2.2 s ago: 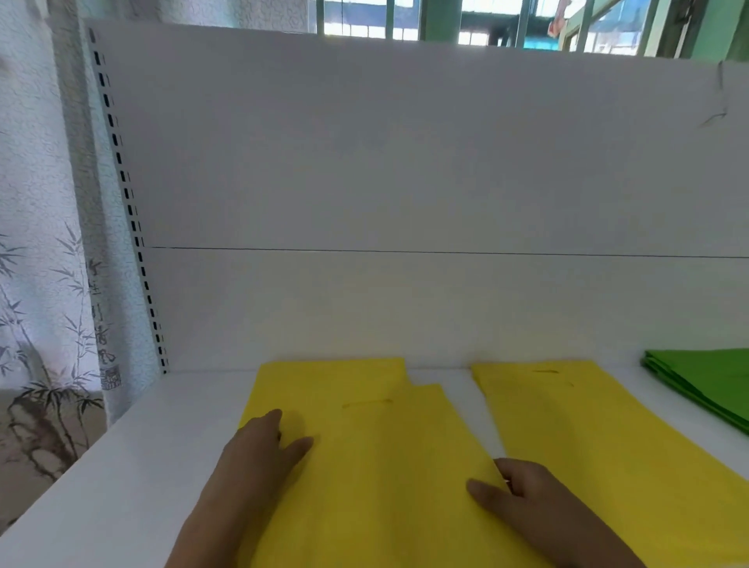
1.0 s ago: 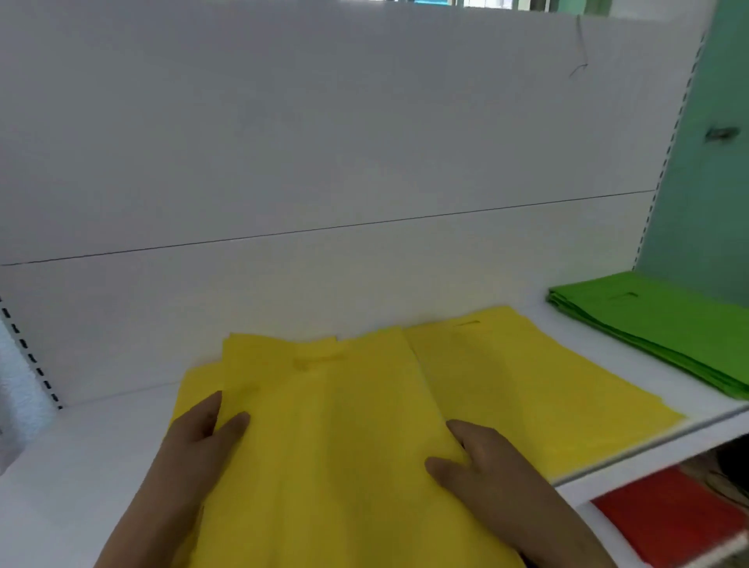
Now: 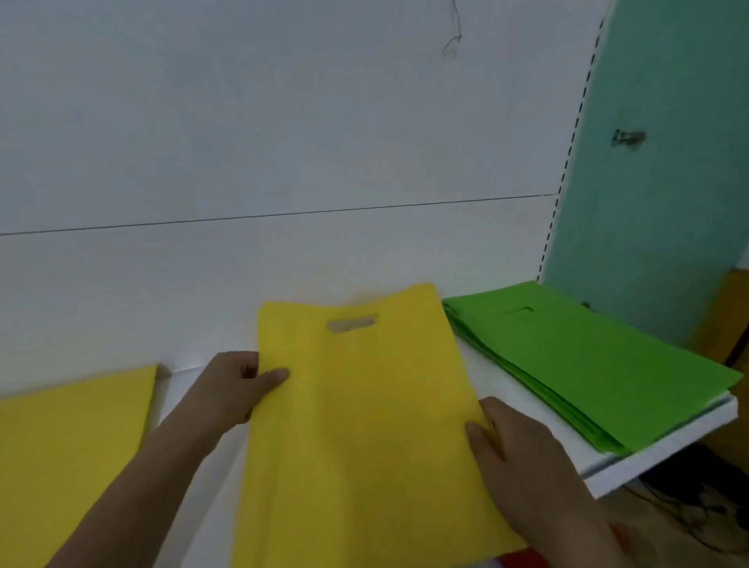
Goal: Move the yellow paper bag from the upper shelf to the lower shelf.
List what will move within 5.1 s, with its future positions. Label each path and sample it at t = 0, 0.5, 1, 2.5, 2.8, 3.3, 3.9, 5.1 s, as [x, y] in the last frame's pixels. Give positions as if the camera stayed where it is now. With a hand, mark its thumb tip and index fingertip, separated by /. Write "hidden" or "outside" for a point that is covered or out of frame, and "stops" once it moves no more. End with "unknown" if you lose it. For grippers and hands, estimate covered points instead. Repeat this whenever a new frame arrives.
yellow bag with cut-out handle: [363, 433] [362, 452] stops
yellow bag with cut-out handle: [58, 457] [58, 457] [58, 457] outside outside outside outside [93, 550]
left hand: [284, 371]/[272, 388] [286, 401]/[263, 400] outside outside outside outside outside [45, 391]/[70, 405]
right hand: [465, 414]/[464, 422] [452, 423]/[449, 381] [31, 551]/[77, 536] [15, 559]/[50, 521] outside/[47, 503] outside outside outside/[279, 557]

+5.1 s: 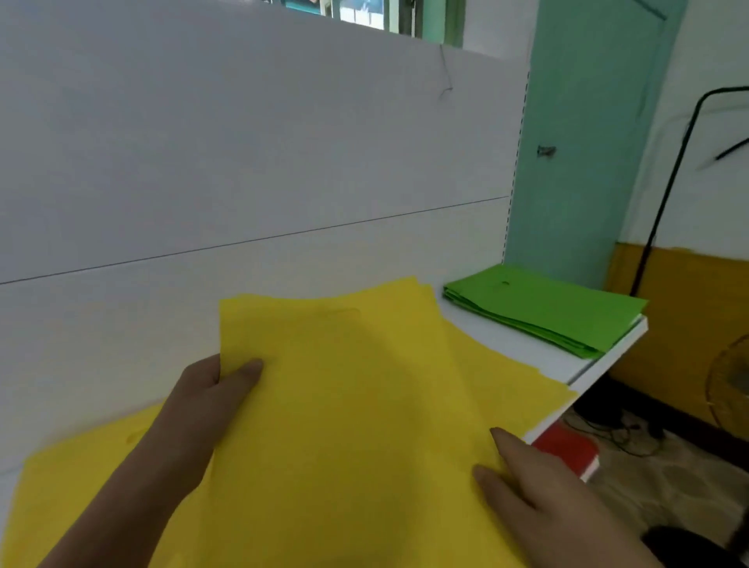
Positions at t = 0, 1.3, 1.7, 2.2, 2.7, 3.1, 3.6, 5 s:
yellow bag with cut-out handle: [345, 445] [429, 383] stops
yellow bag with cut-out handle: [76, 480] [76, 480] [76, 480] [76, 480] [215, 525] [218, 499] [213, 529] [537, 396]
left hand: [261, 360]/[276, 369] [359, 357]/[335, 348] [193, 434]/[189, 435] [95, 521]/[56, 516] [113, 522]/[69, 505] [54, 491]/[15, 492] [101, 496]/[118, 502] [460, 323]/[466, 328]
right hand: [464, 470]/[459, 421] [483, 353]/[476, 332] [348, 445]/[343, 435] [249, 480]/[267, 450] [224, 514]/[279, 522] [287, 485]/[263, 481] [295, 504]/[293, 522] [635, 379]/[626, 381]

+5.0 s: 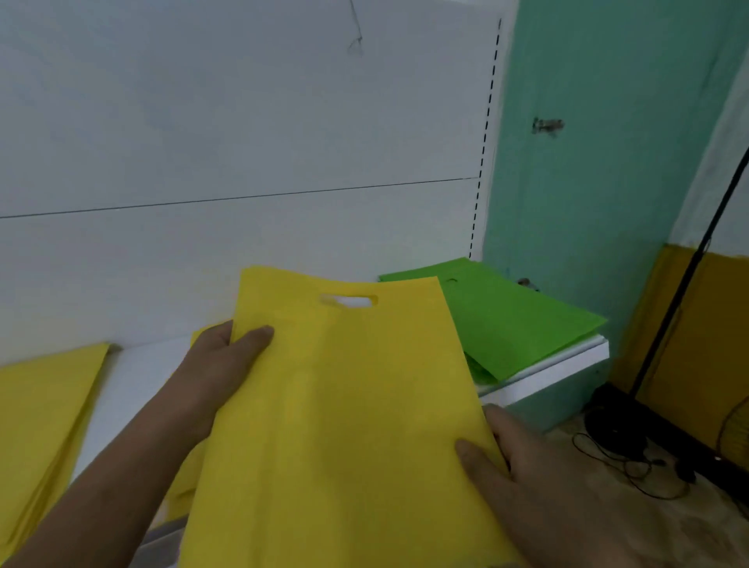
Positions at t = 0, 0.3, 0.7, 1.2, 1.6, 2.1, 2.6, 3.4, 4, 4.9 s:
yellow bag with cut-out handle: [345, 427] [294, 377] [293, 396] [283, 386] stops
yellow bag with cut-out handle: [35, 427] [35, 427] [35, 427] [35, 427] [35, 427] [35, 427] [83, 466] [60, 459] [63, 425] [185, 491]
left hand: [271, 325]/[282, 331] [224, 325]/[231, 331] [231, 357]/[188, 340] [165, 355]/[166, 356] outside outside outside outside outside [47, 422]/[53, 403]
right hand: [452, 431]/[446, 431] [372, 364]/[384, 372] [361, 374]/[367, 341] [323, 361]/[321, 350] [10, 467]/[52, 440] outside/[38, 441] [46, 463]/[86, 448] [4, 462]/[91, 400] outside outside

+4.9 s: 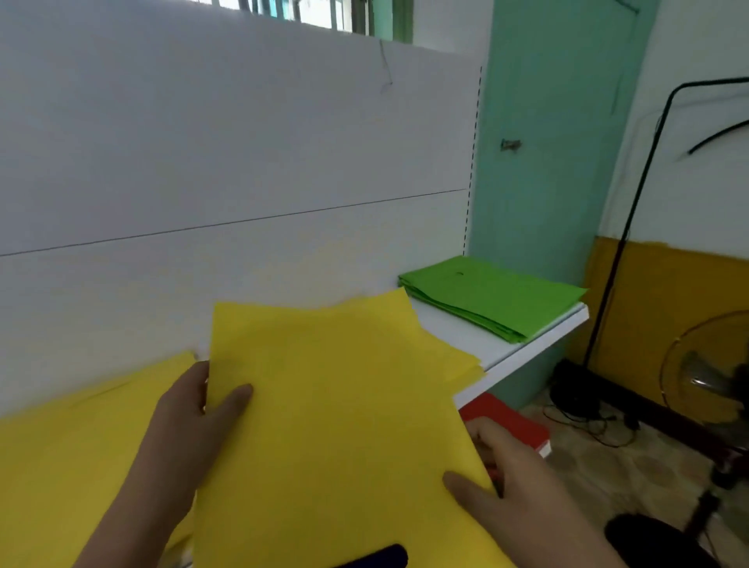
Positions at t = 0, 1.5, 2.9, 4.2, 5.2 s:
yellow bag with cut-out handle: [334, 439] [367, 357] [354, 360] stops
yellow bag with cut-out handle: [70, 468] [70, 468] [70, 468] [140, 487] [180, 448]
left hand: [249, 388]/[248, 374] [295, 356]/[270, 347] outside [0, 479]/outside [41, 441]/[45, 451]
right hand: [440, 470]/[437, 447] [415, 339]/[409, 317] [181, 436]/[209, 424] [200, 452]/[205, 437] [258, 420]/[255, 390]

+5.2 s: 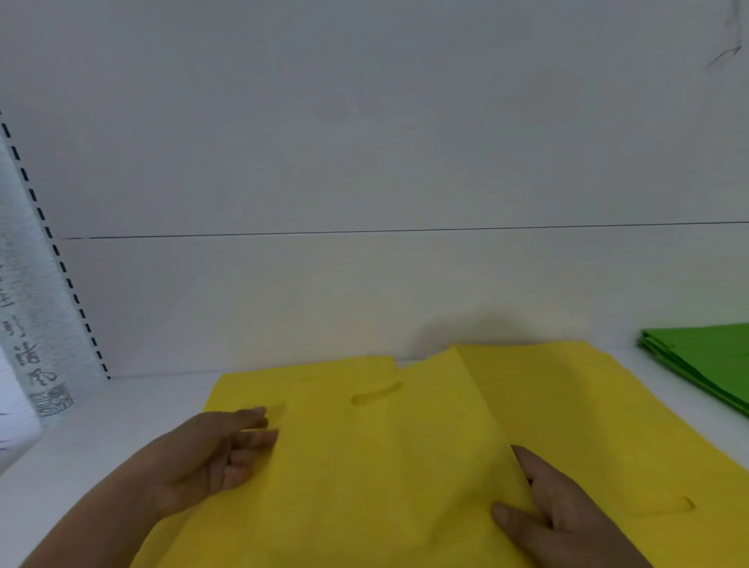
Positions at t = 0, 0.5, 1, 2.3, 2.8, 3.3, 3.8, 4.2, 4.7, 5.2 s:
yellow bag with cut-out handle: [374, 480] [366, 470] [406, 474] [689, 488] [548, 425] [596, 447] stops
yellow bag with cut-out handle: hidden [242, 405] [242, 405] [242, 405] [242, 405] [242, 405] [242, 405] [297, 478] [302, 467] [302, 490]
left hand: [269, 417]/[269, 425] [294, 437]/[315, 438] [330, 399]/[346, 410] [621, 381]/[591, 365] [522, 395]/[478, 362] [411, 428]/[417, 431] [231, 477]/[206, 452] [216, 468]/[204, 421] [250, 468]/[223, 413] [238, 478]/[212, 428]
right hand: [477, 503]/[467, 448] [459, 501]/[459, 454] outside/[518, 520] outside unknown

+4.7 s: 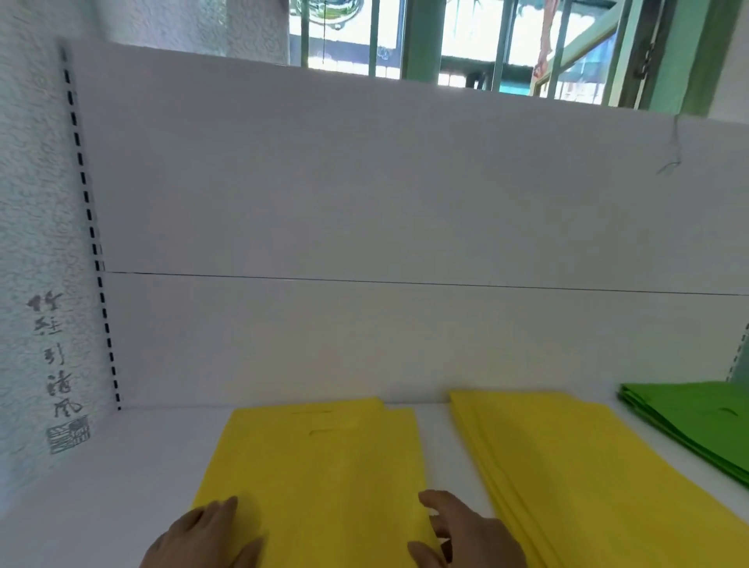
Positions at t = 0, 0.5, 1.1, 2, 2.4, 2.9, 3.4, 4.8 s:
yellow bag with cut-out handle: [328, 498] [329, 519] [361, 540] [383, 509] [551, 535] [739, 508] [601, 500] [559, 493]
left hand: [280, 497]/[252, 443] [264, 508]/[237, 459] [304, 482]/[290, 476] [306, 444]/[319, 451] [456, 424]/[474, 431] [606, 404]/[623, 412] [499, 440]/[464, 418] [247, 500]/[234, 476]
right hand: [400, 519]/[412, 467] outside/[375, 506] [450, 567]/[456, 556] outside/[484, 562] outside outside [693, 510]/[680, 457] [388, 520]/[395, 508]

